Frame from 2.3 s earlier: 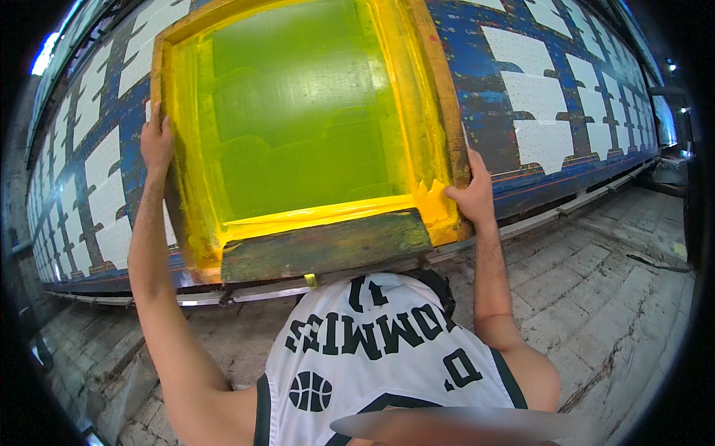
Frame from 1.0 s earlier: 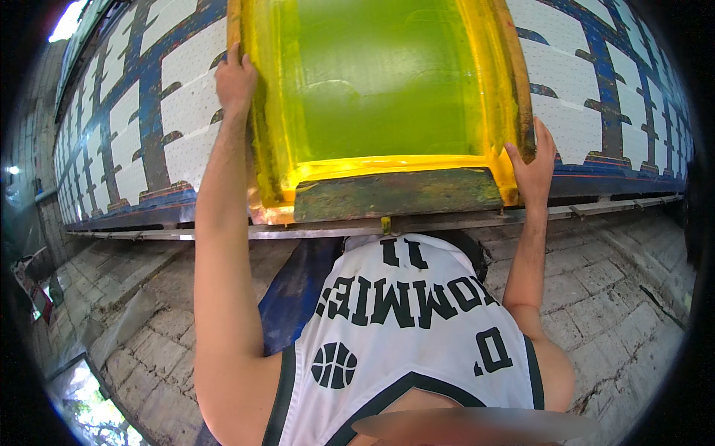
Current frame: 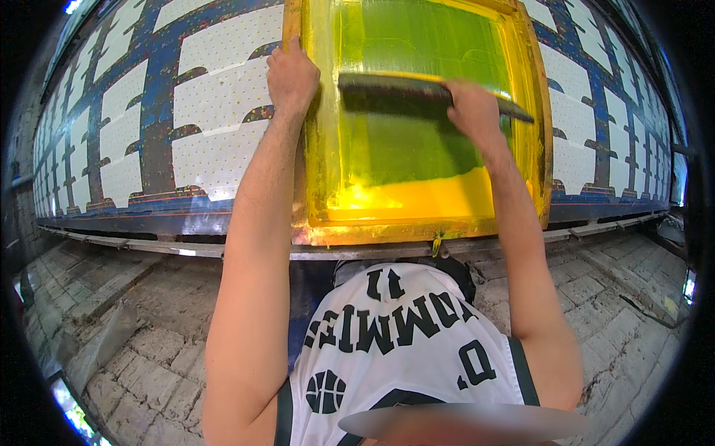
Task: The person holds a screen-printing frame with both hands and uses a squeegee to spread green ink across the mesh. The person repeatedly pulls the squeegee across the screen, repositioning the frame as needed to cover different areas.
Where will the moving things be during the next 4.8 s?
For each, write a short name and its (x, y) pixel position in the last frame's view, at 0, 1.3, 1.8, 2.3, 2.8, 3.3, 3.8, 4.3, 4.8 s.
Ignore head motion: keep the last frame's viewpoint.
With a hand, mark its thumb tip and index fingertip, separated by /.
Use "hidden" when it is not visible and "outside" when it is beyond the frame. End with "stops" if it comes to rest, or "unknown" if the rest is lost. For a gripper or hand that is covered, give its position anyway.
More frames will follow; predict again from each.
wooden screen-printing frame with green mesh: (422, 106) (422, 106) (422, 106) (422, 106) (422, 106) (422, 106) (436, 101) (437, 97) (463, 96)
dark wooden squeegee: (436, 93) (441, 2) (441, 103) (444, 194) (442, 222) (450, 223) (462, 219) (441, 217) (465, 221)
left hand: (303, 52)/(292, 40) (297, 56)/(287, 42) (299, 51)/(288, 37) (299, 49)/(294, 40) (305, 49)/(293, 33) (300, 48)/(288, 35) (289, 52)/(279, 38) (284, 53)/(274, 38) (283, 54)/(270, 35)
right hand: (455, 106)/(444, 85) outside (459, 111)/(452, 99) (464, 208)/(454, 184) (436, 249)/(435, 207) (266, 307)/(230, 289) (542, 175)/(560, 153) (526, 170)/(538, 156) (548, 172)/(556, 157)

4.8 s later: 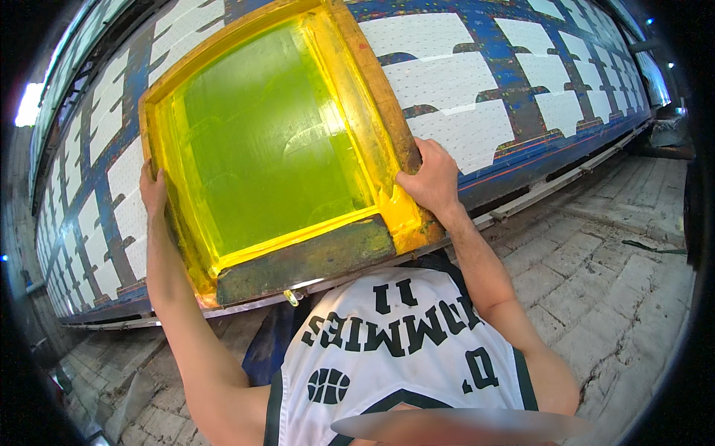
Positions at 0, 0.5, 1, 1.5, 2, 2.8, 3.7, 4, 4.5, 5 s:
wooden screen-printing frame with green mesh: (271, 143) (398, 96) (448, 90) (449, 99) (442, 101) stops
dark wooden squeegee: (306, 261) (433, 205) (479, 192) (478, 191) (464, 188) (425, 53) (418, 10) (413, 9) (420, 87) (456, 173)
left hand: (161, 166)/(149, 155) (243, 103)/(227, 86) (304, 91)/(286, 72) (310, 95)/(292, 80) (319, 96)/(304, 79) (325, 98)/(309, 79) (320, 104)/(305, 84) (323, 102)/(306, 82) (321, 98)/(306, 80) (322, 92)/(304, 75)
right hand: (405, 167)/(413, 144) (510, 130)/(515, 110) (538, 129)/(539, 112) (537, 125)/(544, 108) (506, 194)/(491, 179) (440, 59)/(431, 49) (410, 12)/(406, 7) (394, 4)/(389, 0) (441, 84)/(431, 80) (484, 180)/(472, 167)

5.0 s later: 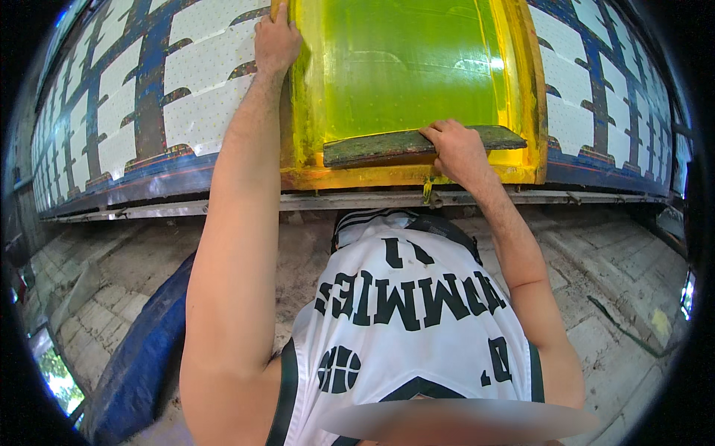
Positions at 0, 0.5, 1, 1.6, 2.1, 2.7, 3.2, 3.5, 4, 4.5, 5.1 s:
wooden screen-printing frame with green mesh: (411, 54) (411, 54) (415, 48) (411, 54) (410, 66) (410, 62) (410, 62) (412, 65) (412, 63) (433, 53) (527, 70)
dark wooden squeegee: (425, 143) (426, 121) outside outside (455, 56) (426, 153) (427, 154) (438, 165) (419, 167) (424, 168) (526, 165)
left hand: (293, 23)/(281, 5) (291, 26)/(280, 8) (281, 34)/(272, 14) (278, 36)/(269, 16) (282, 30)/(272, 10) (292, 23)/(279, 5) (287, 24)/(275, 5) (281, 25)/(269, 8) (279, 28)/(267, 10) (271, 33)/(261, 12) (400, 6)/outside
right hand: (438, 154)/(427, 134) (442, 130)/(428, 117) outside outside (459, 66)/(459, 59) (440, 163)/(427, 142) (431, 161)/(430, 154) (440, 183)/(437, 148) (522, 109)/(529, 102) (536, 110)/(542, 104) (592, 126)/(595, 116)

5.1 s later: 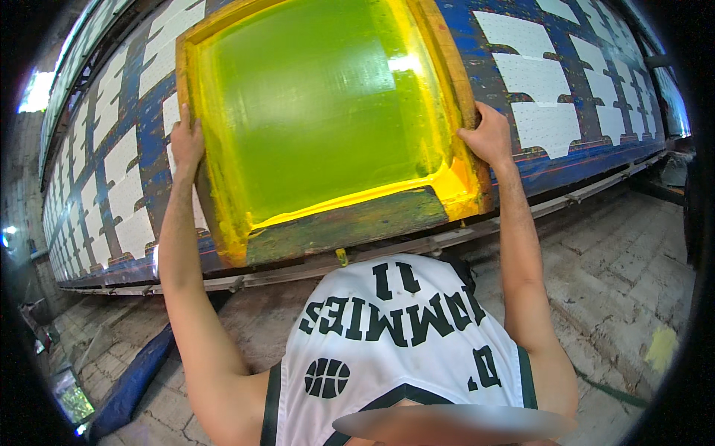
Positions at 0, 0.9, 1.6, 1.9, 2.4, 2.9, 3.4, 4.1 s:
wooden screen-printing frame with green mesh: (324, 111) (391, 108) (384, 111) stops
dark wooden squeegee: (346, 225) (412, 214) (415, 207) (404, 150) (363, 20) (361, 20) (371, 11) (419, 187)
left hand: (199, 122)/(185, 104) (255, 109)/(240, 92) (265, 100)/(251, 88) (266, 96)/(254, 86) (268, 106)/(254, 92) (265, 109)/(251, 94) (264, 108)/(251, 92) (265, 100)/(253, 89)
right hand: (462, 127)/(469, 109) (507, 129)/(510, 112) (437, 219)/(418, 198) (424, 167)/(414, 147) (371, 24)/(367, 17) (369, 22)/(365, 16) (378, 7)/(374, 5) (437, 191)/(426, 180)

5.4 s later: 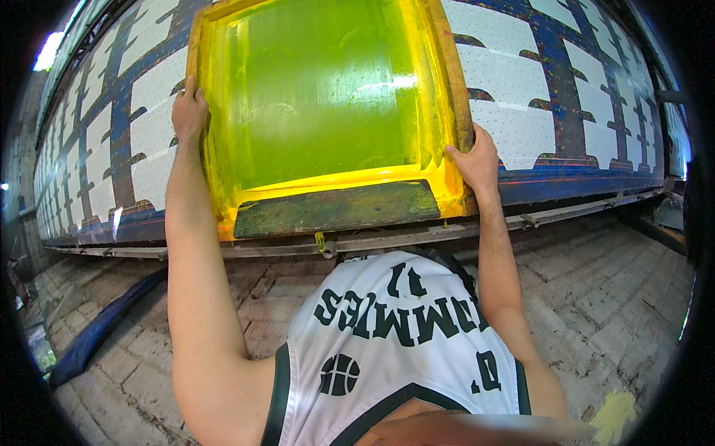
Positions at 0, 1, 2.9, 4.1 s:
wooden screen-printing frame with green mesh: (330, 95) (439, 80) (498, 98) (498, 98)
dark wooden squeegee: (337, 209) (448, 191) (510, 120) (497, 10)
left hand: (201, 90)/(192, 76) (278, 47)/(267, 33) (389, 51)/(374, 30) (382, 53)/(369, 33)
right hand: (453, 145)/(468, 125) (546, 138)/(555, 119) (525, 132)/(520, 113) (499, 12)/(497, 8)

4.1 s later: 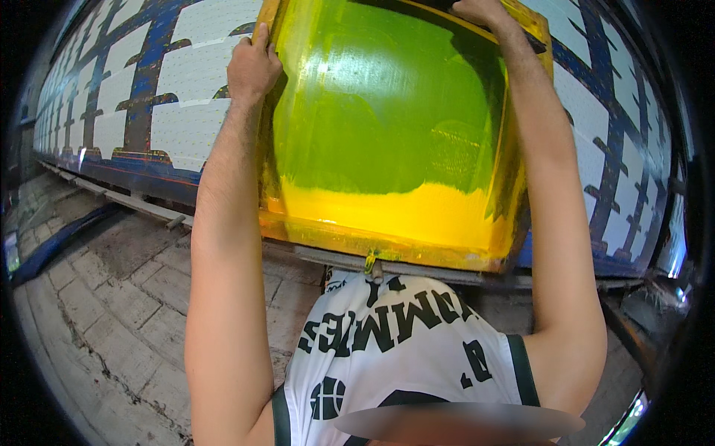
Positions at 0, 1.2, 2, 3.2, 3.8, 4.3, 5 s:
wooden screen-printing frame with green mesh: (400, 111) (400, 111) (413, 106) (555, 157) (567, 170) stops
dark wooden squeegee: (460, 6) (391, 219) (384, 226) (523, 251) (536, 253) (550, 260) (565, 177)
left hand: (271, 47)/(265, 25) (279, 39)/(270, 18) (265, 43)/(258, 21) (444, 56)/(440, 32) (474, 81)/(471, 56) (496, 89)/(491, 63) (502, 94)/(497, 68)
right hand: (460, 8)/(463, 4) (411, 233)/(403, 208) (507, 201)/(530, 186) (589, 229)/(603, 217) (592, 231)/(604, 220) (556, 277)/(560, 254) (571, 193)/(574, 174)

